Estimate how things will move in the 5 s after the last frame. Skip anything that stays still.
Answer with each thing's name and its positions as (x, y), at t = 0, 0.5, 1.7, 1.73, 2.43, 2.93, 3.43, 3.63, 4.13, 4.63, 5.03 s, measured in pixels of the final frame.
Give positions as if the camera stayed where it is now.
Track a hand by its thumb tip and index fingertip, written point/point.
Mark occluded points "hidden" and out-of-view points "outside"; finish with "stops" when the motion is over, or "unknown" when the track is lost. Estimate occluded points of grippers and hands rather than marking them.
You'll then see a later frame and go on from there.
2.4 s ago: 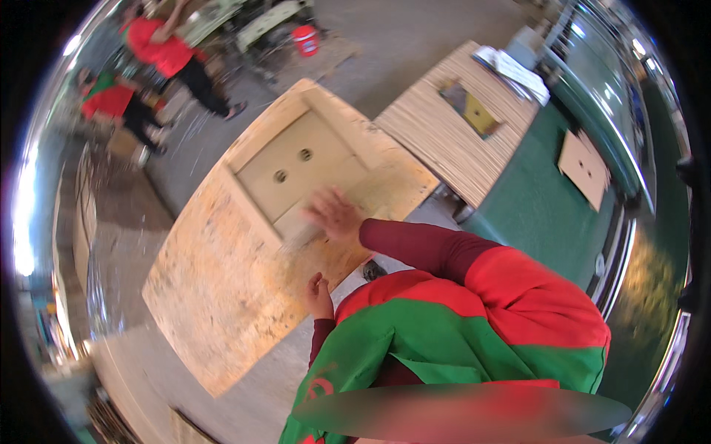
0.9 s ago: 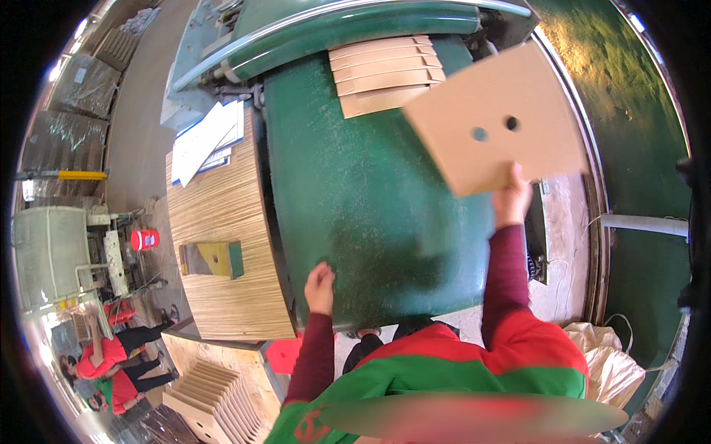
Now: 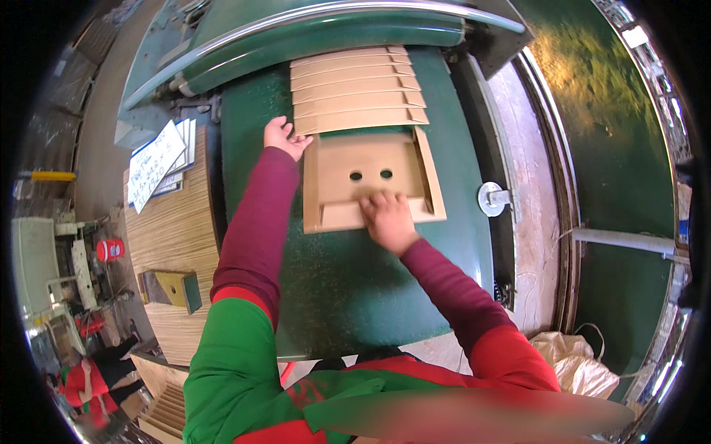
single cardboard tray with two holes: (372, 178) (358, 137) hidden hidden hidden hidden hidden hidden hidden hidden hidden
stack of folded cardboard trays: (358, 91) (358, 91) (356, 114) (356, 114) (354, 123) (354, 125) (355, 132) (353, 136) (334, 220) (332, 351) (337, 293)
left hand: (284, 117)/(289, 124) (278, 141)/(280, 142) (347, 153)/(349, 155) (347, 154)/(348, 157) (356, 173)/(353, 174) (360, 176)/(359, 179) (361, 191)/(363, 193) (354, 195)/(359, 191) (324, 315)/(349, 297) (332, 409)/(354, 407) (320, 343)/(338, 323)
right hand: (373, 217)/(365, 199) (368, 135)/(356, 116) (347, 90)/(359, 75) (347, 89)/(359, 75) (348, 65)/(363, 62) (341, 63)/(362, 45) (342, 61)/(359, 46) (341, 62)/(359, 47) (336, 140)/(359, 120) (332, 275)/(360, 245) (320, 222)/(336, 192)

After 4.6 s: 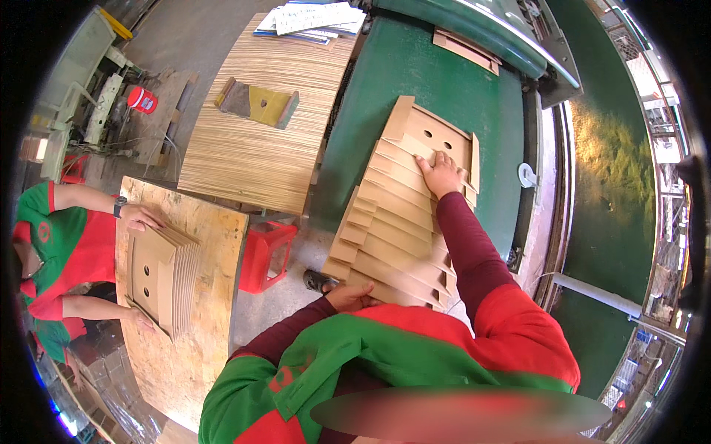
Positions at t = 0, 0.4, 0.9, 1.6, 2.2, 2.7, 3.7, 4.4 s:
stack of folded cardboard trays: (404, 209) (445, 155) (452, 142) (431, 165) (225, 201) (99, 312) (128, 296) (116, 276)
left hand: (370, 280)/(390, 287) (426, 173)/(437, 170) (421, 110)/(420, 124) (352, 197)/(354, 196) (199, 345)/(199, 343) (206, 347)/(201, 349) (208, 347)/(202, 351) (224, 309)/(206, 309)
right hand: (420, 157)/(442, 152) (448, 107)/(453, 103) (452, 116)/(464, 121) (454, 154)/(458, 128) (301, 187)/(290, 166) (121, 303)/(120, 290) (153, 297)/(158, 276) (174, 283)/(179, 291)

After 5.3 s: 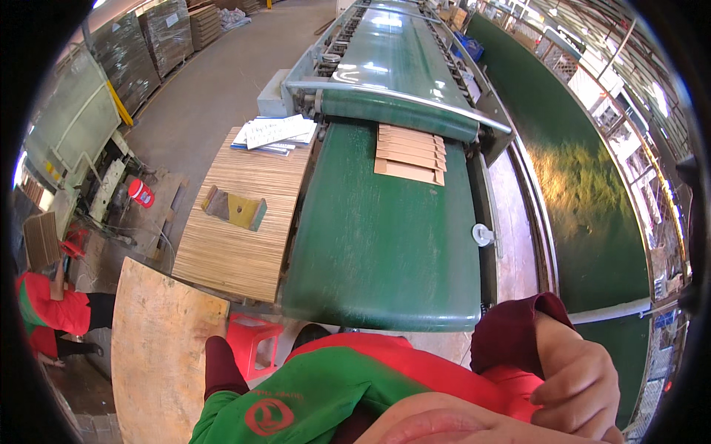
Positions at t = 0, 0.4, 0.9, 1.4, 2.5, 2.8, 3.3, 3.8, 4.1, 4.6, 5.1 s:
stack of folded cardboard trays: (411, 154) (411, 154) (411, 154) (411, 154) (411, 154) (411, 154) (408, 163) (408, 163) (407, 165) (406, 173) (413, 186)
left hand: (224, 317)/(199, 321) (226, 319)/(199, 322) (226, 318)/(197, 321) (224, 314)/(202, 310) (219, 322)/(193, 326) (217, 330)/(190, 332) (212, 348)/(186, 346) (211, 353)/(185, 348) (210, 357)/(184, 352) (201, 358)/(178, 355) (191, 367)/(177, 371)
right hand: outside (570, 424)/(571, 406) outside/(547, 442) (465, 304)/(477, 282) (391, 319)/(403, 309) (392, 242)/(401, 228) (390, 203)/(404, 185) (400, 169)/(409, 173) (400, 158)/(411, 158) (397, 149)/(406, 147) (405, 136)/(415, 131)

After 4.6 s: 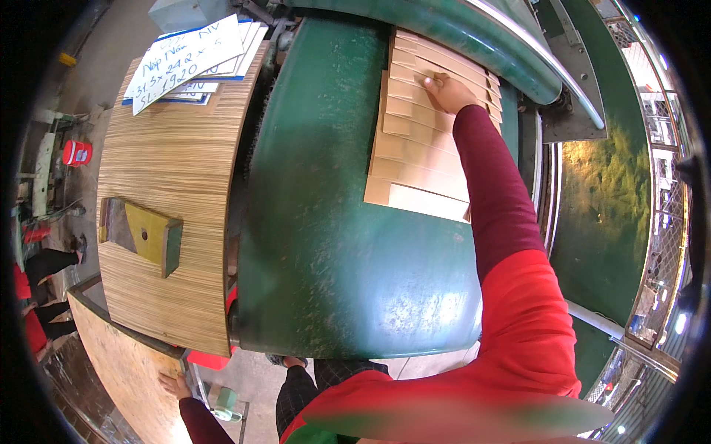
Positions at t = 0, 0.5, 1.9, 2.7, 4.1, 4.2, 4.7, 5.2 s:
stack of folded cardboard trays: (431, 128) (429, 134) (343, 290) (406, 272) (190, 410) (129, 413) (130, 407) (123, 395)
left hand: (174, 368)/(154, 370) (169, 378)/(158, 381) (304, 371)/(298, 357) (396, 254)/(410, 240) (184, 387)/(190, 376) (181, 392)/(185, 381) (186, 417)/(187, 407) (197, 396)/(201, 395)
right hand: (422, 80)/(436, 75) (437, 56)/(453, 49) (366, 199)/(402, 192) (427, 187)/(445, 169) (210, 429)/(185, 412) (153, 431)/(112, 425) (163, 407)/(150, 411) (181, 436)/(166, 443)

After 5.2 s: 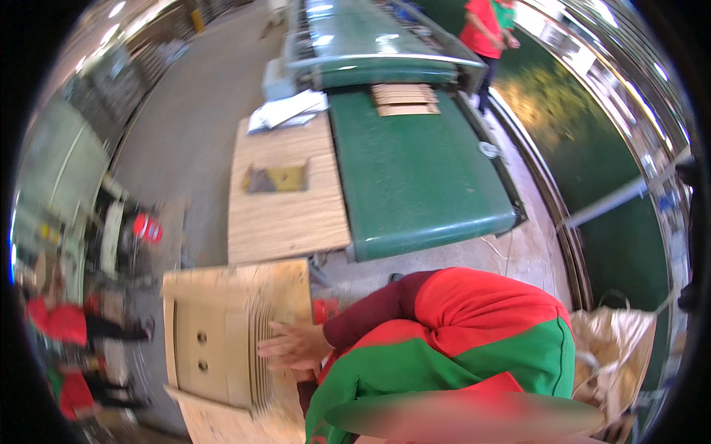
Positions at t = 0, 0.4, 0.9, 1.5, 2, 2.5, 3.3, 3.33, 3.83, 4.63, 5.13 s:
left hand: (310, 349)/(314, 352) (326, 259)/(325, 259) (340, 220)/(306, 217) (340, 220)/(302, 220) (333, 228)/(299, 220) (334, 213)/(333, 228) (342, 212)/(336, 226) (342, 212)/(336, 226) (335, 214)/(332, 227) (342, 221)/(311, 223) (354, 241)/(328, 227)
right hand: (293, 368)/(272, 367) (439, 254)/(441, 243) (460, 282)/(460, 282) (456, 211)/(476, 210) (452, 226)/(472, 213) (449, 239)/(461, 230) (440, 251)/(447, 238) (441, 252)/(448, 238) (465, 252)/(475, 235) (471, 255)/(478, 249) (426, 163)/(429, 149)

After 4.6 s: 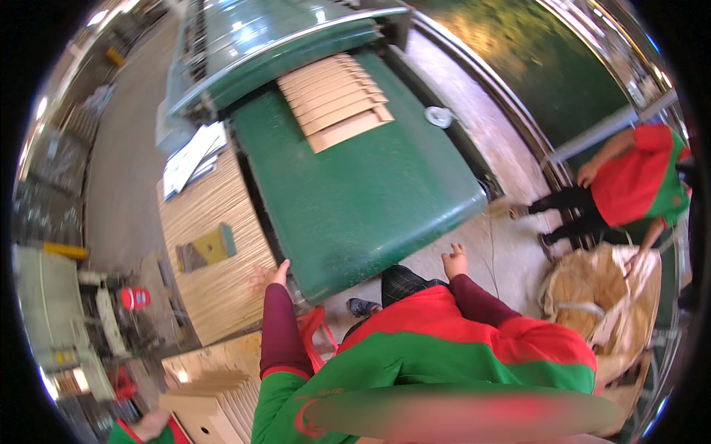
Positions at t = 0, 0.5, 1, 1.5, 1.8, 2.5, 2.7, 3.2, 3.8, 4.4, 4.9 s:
stack of folded cardboard trays: (334, 101) (334, 101) (334, 101) (331, 103) (332, 107) (330, 108) (328, 121) (343, 216) (333, 151) (334, 160) (359, 206)
left hand: (287, 261)/(260, 268) (306, 278)/(274, 273) (365, 252)/(360, 244) (379, 212)/(376, 207) (354, 164)/(356, 163) (358, 143)/(354, 140) (355, 158)/(351, 155) (364, 298)/(368, 287) (330, 164)/(336, 166) (337, 158)/(343, 157) (316, 315)/(314, 310)
right hand: (440, 254)/(448, 243) (360, 163)/(360, 142) (339, 126)/(344, 109) (330, 104)/(335, 101) (322, 92)/(327, 86) (319, 88)/(321, 74) (319, 98)/(322, 81) (341, 186)/(346, 159) (321, 123)/(332, 106) (350, 159)/(334, 124) (367, 181)/(364, 155)

